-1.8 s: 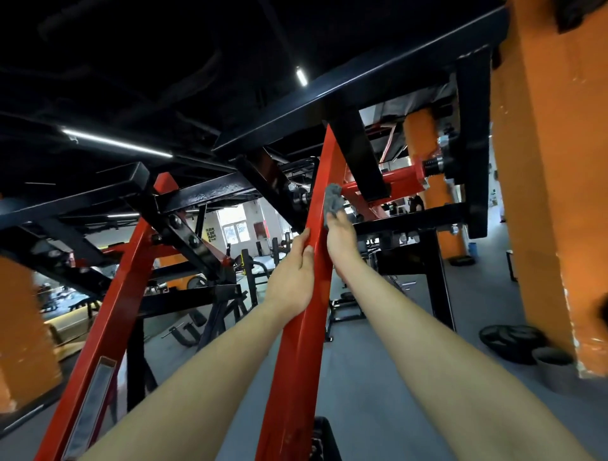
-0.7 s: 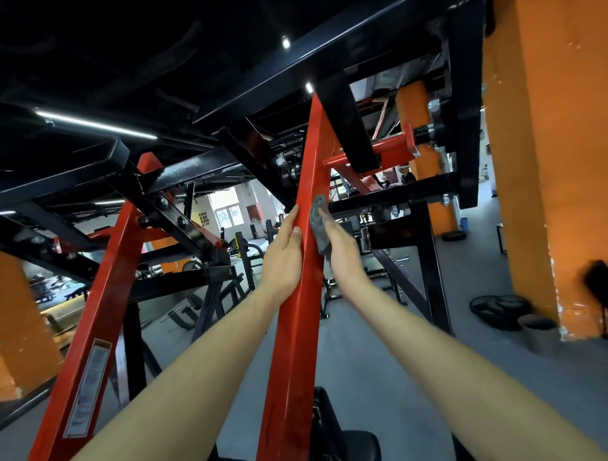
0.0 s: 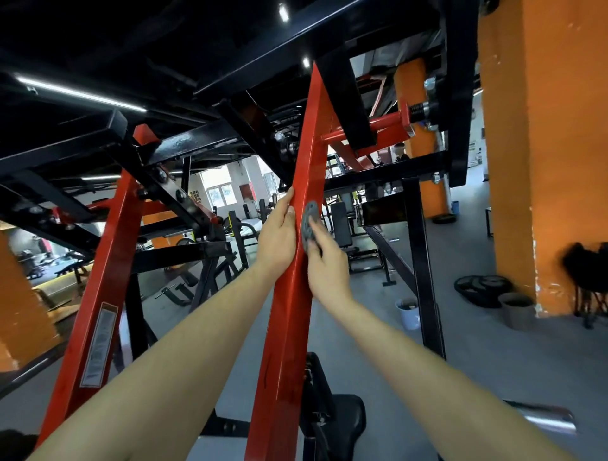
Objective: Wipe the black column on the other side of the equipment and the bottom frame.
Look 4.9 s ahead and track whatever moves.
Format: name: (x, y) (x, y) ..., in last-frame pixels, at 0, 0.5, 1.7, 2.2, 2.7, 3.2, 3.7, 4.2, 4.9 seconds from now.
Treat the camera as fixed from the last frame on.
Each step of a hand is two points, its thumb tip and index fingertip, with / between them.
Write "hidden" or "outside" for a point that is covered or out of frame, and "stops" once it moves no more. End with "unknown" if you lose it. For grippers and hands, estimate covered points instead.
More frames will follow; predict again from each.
grey cleaning cloth: (310, 222) (294, 316) (292, 363) (292, 380) outside outside outside outside outside
left hand: (289, 207)/(292, 189) (279, 237)/(279, 217) (226, 399)/(262, 411) outside outside outside outside outside outside
right hand: (311, 241)/(308, 215) (292, 344)/(289, 307) (287, 399)/(292, 347) (290, 413)/(297, 362) outside/(280, 459) outside outside outside outside

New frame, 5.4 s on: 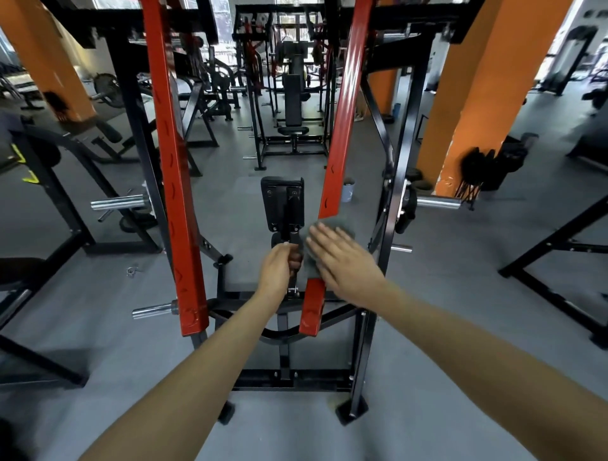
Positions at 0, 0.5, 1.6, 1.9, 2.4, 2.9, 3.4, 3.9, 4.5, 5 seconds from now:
grey cleaning cloth: (328, 240) (318, 284) (334, 175) (333, 183) (332, 146) (353, 64) (353, 54) outside outside outside
left hand: (287, 247)/(301, 251) (286, 246)/(296, 249) (283, 199)/(298, 193) (299, 185)/(311, 177) (307, 173)/(306, 151) (315, 141)/(318, 120) (325, 98)/(329, 75) (356, 80)/(350, 45) (363, 57)/(355, 4) (364, 66)/(358, 17)
right hand: (319, 263)/(312, 237) (309, 316)/(297, 293) (325, 196)/(326, 164) (325, 197)/(328, 169) (324, 165)/(335, 132) (339, 73)/(348, 47) (342, 71)/(346, 41) outside outside outside

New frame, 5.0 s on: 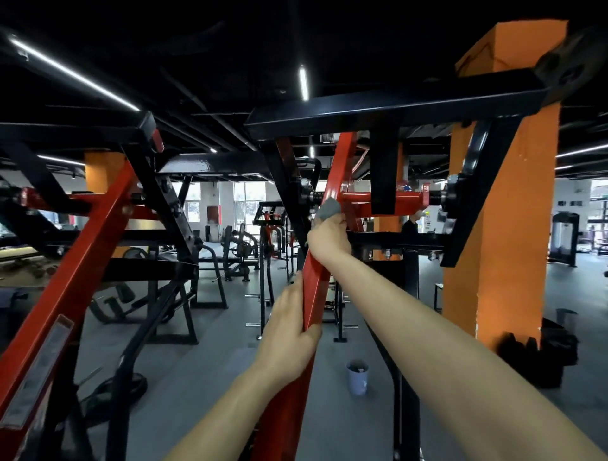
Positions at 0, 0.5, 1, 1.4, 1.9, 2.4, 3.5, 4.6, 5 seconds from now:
grey cleaning cloth: (329, 210) (312, 252) (500, 102) (512, 117) (506, 120) (468, 224) (425, 235) (415, 234) (340, 228)
left hand: (315, 323)/(303, 267) (303, 320)/(294, 267) (444, 180)/(444, 108) (456, 140)/(461, 81) (451, 137)/(459, 81) (428, 210)/(441, 161) (385, 282)/(387, 237) (354, 272)/(341, 242) (334, 279)/(323, 263)
right hand: (318, 221)/(346, 216) (316, 261)/(313, 266) (532, 122)/(525, 92) (507, 154)/(509, 118) (498, 159)/(503, 121) (474, 256)/(462, 223) (440, 253)/(433, 231) (417, 267)/(412, 241) (338, 247)/(330, 227)

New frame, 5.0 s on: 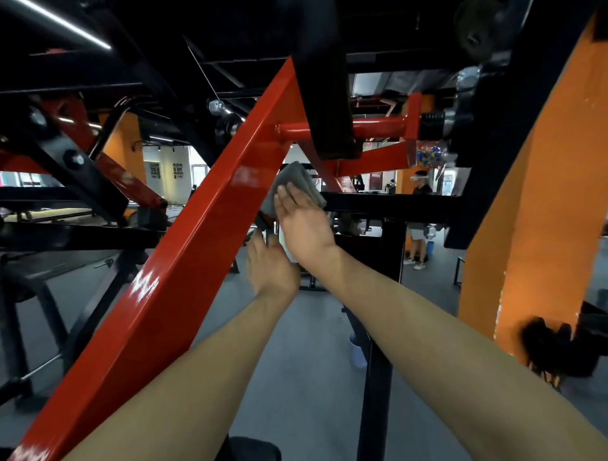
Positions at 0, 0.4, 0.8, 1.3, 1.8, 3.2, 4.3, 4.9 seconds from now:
grey cleaning cloth: (292, 188) (311, 195) (405, 231) outside outside outside (321, 54) (321, 124)
left hand: (285, 263)/(273, 240) (297, 277)/(299, 243) (316, 259)/(340, 223) (246, 16)/outside (185, 4)/outside (72, 69)/(53, 11) (215, 126)/(203, 79) (190, 133)/(169, 88)
right hand: (287, 218)/(279, 188) (316, 224)/(302, 193) (415, 269)/(397, 227) outside outside outside (370, 134)/(297, 46) (348, 170)/(305, 141)

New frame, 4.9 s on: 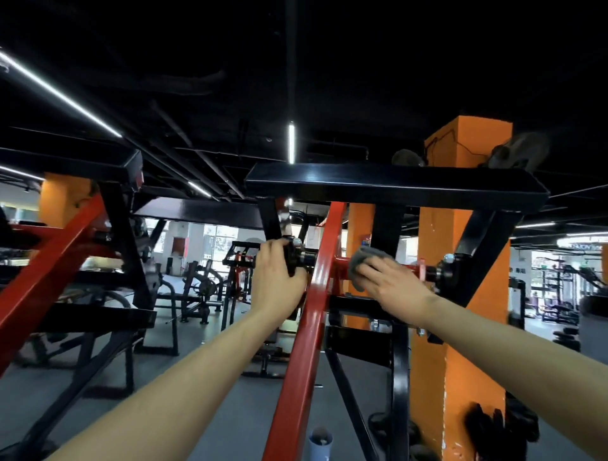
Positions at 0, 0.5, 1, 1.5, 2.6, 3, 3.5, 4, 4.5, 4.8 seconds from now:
grey cleaning cloth: (367, 265) (264, 172) (259, 254) (260, 262) (278, 286) (279, 312) (255, 306) (228, 451) outside outside
left hand: (299, 267)/(288, 240) (254, 265)/(243, 240) (246, 293)/(239, 269) (256, 276)/(256, 259) (267, 287)/(270, 286) (269, 304)/(273, 310) (250, 321)/(251, 301) outside/(240, 434) outside outside
right hand: (382, 293)/(359, 274) (272, 193)/(254, 173) (272, 268)/(270, 273) (275, 275)/(264, 273) (280, 265)/(281, 276) (279, 263)/(282, 276) (300, 287)/(290, 269) (287, 389)/(306, 341) outside outside

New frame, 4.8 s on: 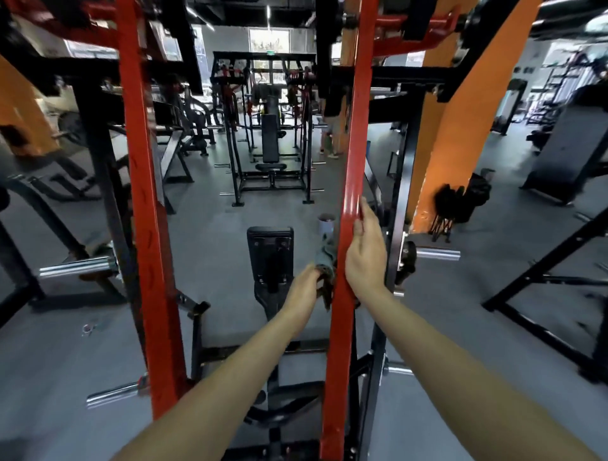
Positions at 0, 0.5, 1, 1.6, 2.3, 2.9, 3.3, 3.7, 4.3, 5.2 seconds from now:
grey cleaning cloth: (328, 271) (334, 264) (328, 302) (312, 418) (316, 403) (335, 289) (331, 264) (342, 221) (345, 131) (353, 67)
left hand: (320, 270)/(334, 277) (335, 263)/(339, 257) (324, 302)/(328, 286) (318, 422)/(313, 382) (317, 407)/(317, 369) (333, 289)/(327, 269) (333, 271)/(327, 253) (344, 221)/(337, 205) (348, 130)/(344, 119) (355, 65)/(352, 65)
right hand: (360, 221)/(365, 200) (357, 281)/(342, 277) (351, 316)/(328, 325) (350, 335)/(338, 349) (356, 315)/(341, 328) (348, 291)/(327, 298) (335, 252)/(328, 262) (353, 221)/(334, 232) (358, 187)/(349, 192) (362, 109)/(357, 106)

